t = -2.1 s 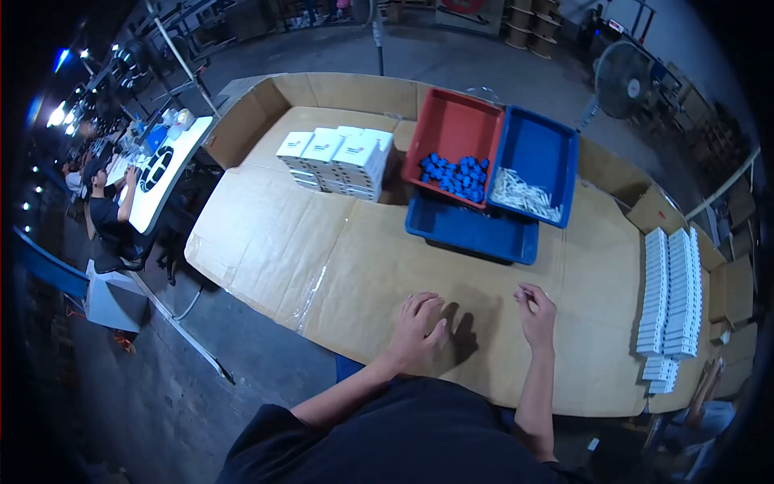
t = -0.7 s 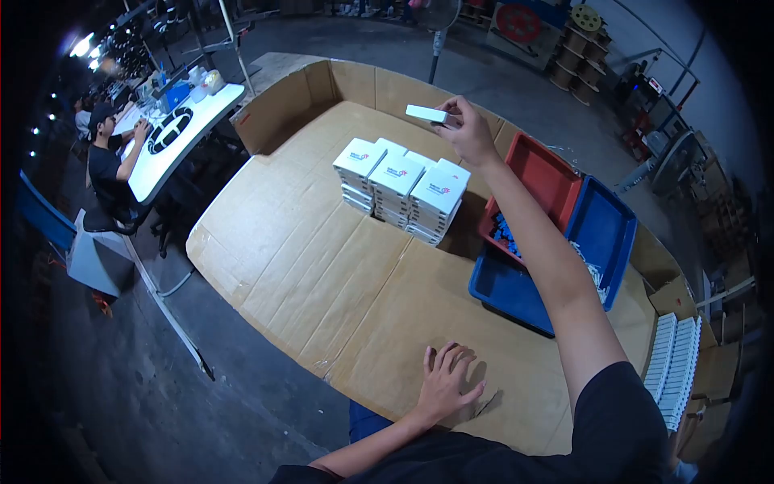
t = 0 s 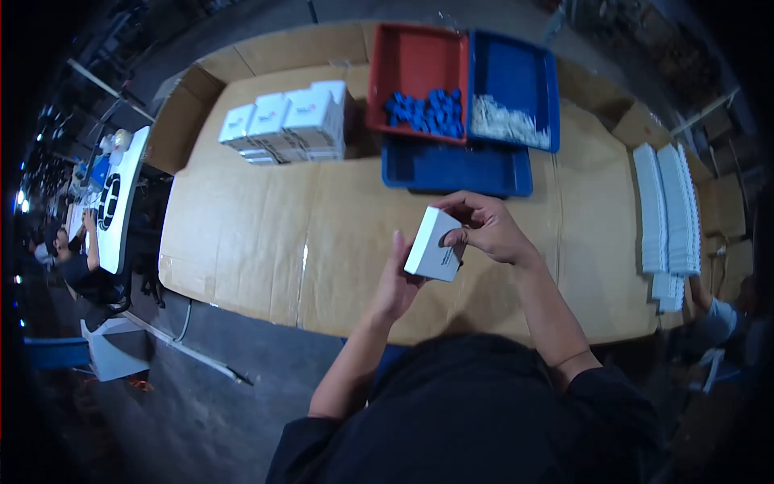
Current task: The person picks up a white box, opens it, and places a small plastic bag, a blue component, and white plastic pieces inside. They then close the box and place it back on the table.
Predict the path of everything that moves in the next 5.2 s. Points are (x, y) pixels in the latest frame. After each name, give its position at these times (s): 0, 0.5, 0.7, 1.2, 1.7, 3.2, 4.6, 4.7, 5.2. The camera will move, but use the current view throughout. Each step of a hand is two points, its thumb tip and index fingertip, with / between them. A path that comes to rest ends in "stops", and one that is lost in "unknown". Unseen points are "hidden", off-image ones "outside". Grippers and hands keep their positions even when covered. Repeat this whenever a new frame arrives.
white plastic box base: (428, 243) (472, 255) (469, 253) (458, 250) (453, 250) (446, 244) (442, 265) (442, 258) (451, 267)
white square box lid: (441, 244) (483, 258) (479, 257) (467, 251) (463, 252) (456, 247) (455, 267) (453, 259) (468, 265)
left hand: (397, 233)/(436, 235) (467, 244)/(484, 250) (467, 243)/(485, 247) (451, 240)/(470, 243) (448, 242)/(466, 247) (462, 259)/(433, 214) (449, 282)/(438, 236) (456, 278)/(436, 230) (442, 244)/(469, 243)
right hand: (445, 242)/(435, 205) (478, 283)/(485, 235) (474, 281)/(479, 234) (463, 275)/(467, 233) (464, 272)/(462, 235) (479, 249)/(465, 233) (459, 262)/(440, 262) (459, 259)/(442, 259) (464, 295)/(466, 239)

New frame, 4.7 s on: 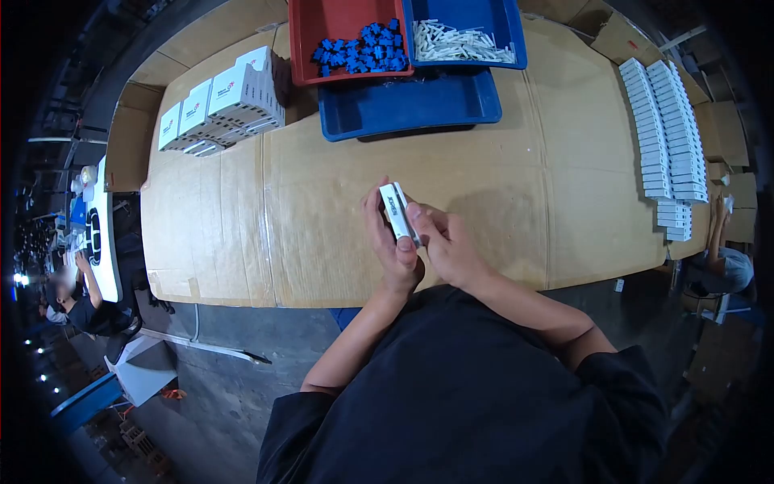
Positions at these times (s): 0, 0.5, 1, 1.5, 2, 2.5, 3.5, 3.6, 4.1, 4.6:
white plastic box base: (394, 213) (408, 221) (407, 221) (394, 207) (391, 199) (395, 201) (413, 199) (412, 199) (392, 196) (393, 206)
white square box lid: (406, 213) (426, 217) (422, 217) (406, 201) (403, 198) (407, 199) (423, 193) (420, 193) (405, 197) (407, 206)
left hand: (402, 241)/(381, 182) (389, 198)/(427, 189) (391, 199)/(424, 191) (381, 194)/(391, 173) (384, 189)/(415, 194) (392, 192)/(419, 205) (435, 229)/(387, 163) (417, 218)/(384, 163) (392, 206)/(379, 164) (396, 224)/(383, 172)
right hand: (410, 213)/(397, 213) (424, 254)/(412, 189) (420, 255)/(409, 190) (428, 211)/(416, 170) (423, 221)/(411, 190) (428, 218)/(417, 190) (425, 198)/(414, 186) (424, 202)/(414, 179) (415, 233)/(410, 191) (423, 240)/(411, 200)

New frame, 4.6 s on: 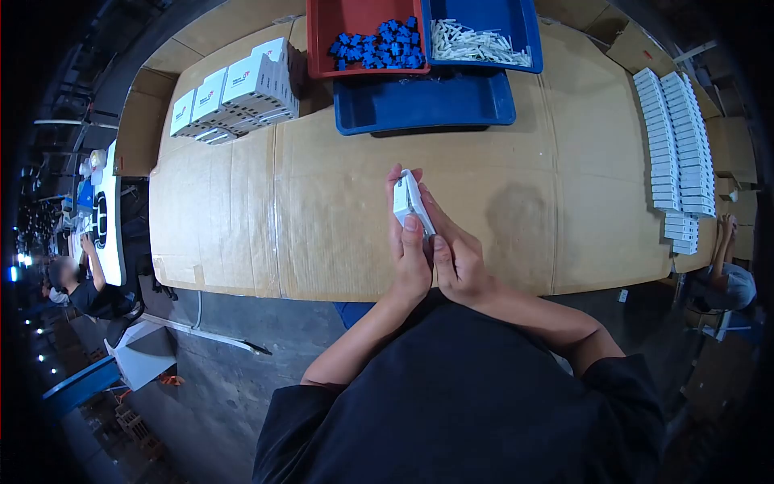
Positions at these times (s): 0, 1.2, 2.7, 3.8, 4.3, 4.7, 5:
white plastic box base: (405, 202) (412, 212) (421, 190) (406, 202) (426, 199) (408, 189) (406, 191)
white square box lid: (418, 202) (425, 210) (433, 191) (418, 198) (436, 195) (421, 191) (417, 194)
left hand: (408, 219)/(396, 167) (406, 240)/(401, 181) (421, 196)/(402, 169) (404, 202)/(424, 200) (443, 231)/(393, 161) (397, 190)/(403, 159) (394, 207)/(399, 161)
right hand: (433, 237)/(423, 197) (426, 208)/(413, 189) (455, 189)/(429, 171) (436, 221)/(429, 194) (450, 186)/(426, 190) (419, 225)/(426, 179) (423, 227)/(423, 186)

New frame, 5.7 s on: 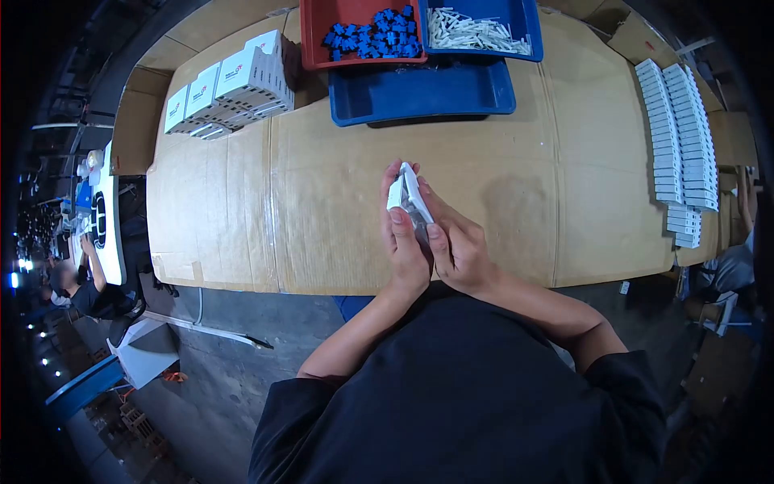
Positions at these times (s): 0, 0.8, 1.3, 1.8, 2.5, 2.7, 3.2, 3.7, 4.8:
white plastic box base: (402, 200) (406, 196) (404, 201) (402, 185) (412, 216) (414, 211) (430, 198) (396, 205) (407, 185)
white square box lid: (416, 194) (414, 193) (414, 198) (414, 185) (432, 210) (435, 201) (489, 157) (488, 200) (469, 180)
left hand: (392, 213)/(398, 164) (425, 220)/(388, 159) (402, 223)/(393, 170) (416, 213)/(380, 158) (394, 196)/(435, 191) (391, 189)/(435, 185) (400, 177)/(444, 175) (382, 224)/(371, 194) (422, 228)/(411, 200)
right hand: (425, 229)/(422, 189) (414, 192)/(409, 173) (415, 199)/(406, 178) (420, 188)/(405, 180) (423, 250)/(421, 182) (425, 235)/(425, 167) (512, 164)/(486, 119) (477, 228)/(484, 209) (361, 98)/(370, 71)

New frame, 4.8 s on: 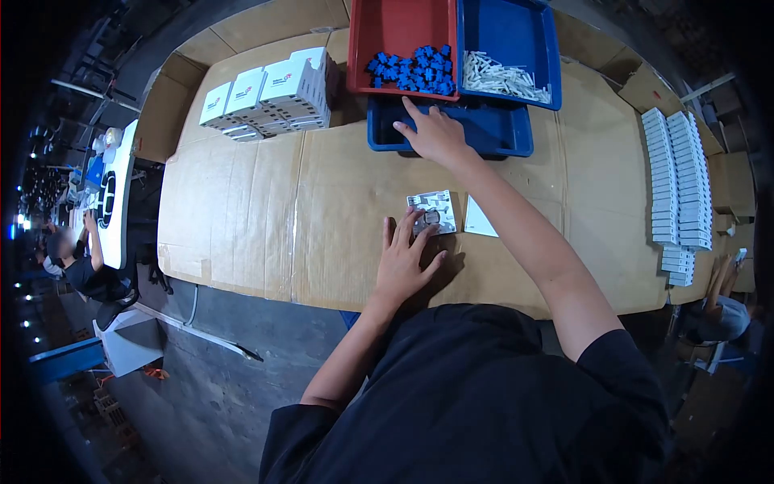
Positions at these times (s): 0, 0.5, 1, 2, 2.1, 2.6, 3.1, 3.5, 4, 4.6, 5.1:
bunch of clear plastic bags: hidden hidden hidden (436, 102) (428, 102) (424, 108) (437, 121) (448, 121) (459, 120) stops
left hand: (442, 254)/(434, 227) (441, 252)/(434, 226) (440, 251)/(433, 227) (394, 77)/(404, 86) (393, 77)/(404, 87) (394, 78)/(406, 87) (406, 101)/(402, 103) (408, 125)/(403, 119) (418, 184)/(426, 189) (430, 196)/(432, 201) (436, 204)/(426, 193)
right hand: (399, 126)/(408, 102) (424, 124)/(437, 116) (435, 125)/(441, 107) (457, 125)/(472, 97) (444, 113)/(463, 87) (434, 122)/(442, 100) (466, 124)/(463, 115) (468, 136)/(469, 128) (457, 199)/(446, 196) (457, 205)/(453, 205) (465, 200)/(462, 199)

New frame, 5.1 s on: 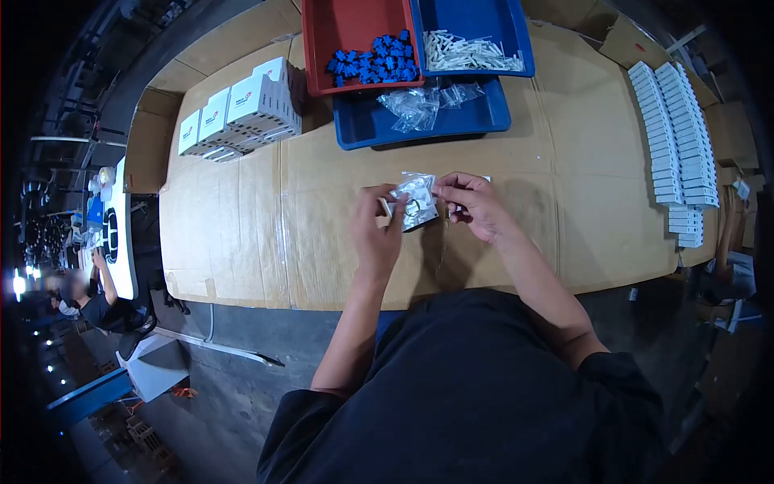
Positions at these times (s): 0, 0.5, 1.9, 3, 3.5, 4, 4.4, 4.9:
small clear plastic bag: (415, 191) (420, 186) (423, 196) (431, 212) (424, 227) (442, 249) (432, 253) (427, 242)
left hand: (407, 196)/(395, 187) (428, 204)/(420, 197) (406, 191)/(414, 189) (425, 202)/(440, 211) (416, 201)/(439, 217) (436, 228)/(459, 241) (426, 232)/(447, 243) (413, 219)/(443, 232)
right hand: (438, 187)/(436, 186) (431, 189)/(433, 193) (440, 191)/(435, 182) (443, 188)/(421, 195) (459, 172)/(434, 184) (486, 63)/(487, 58) (484, 57)/(483, 52) (489, 25)/(481, 28)

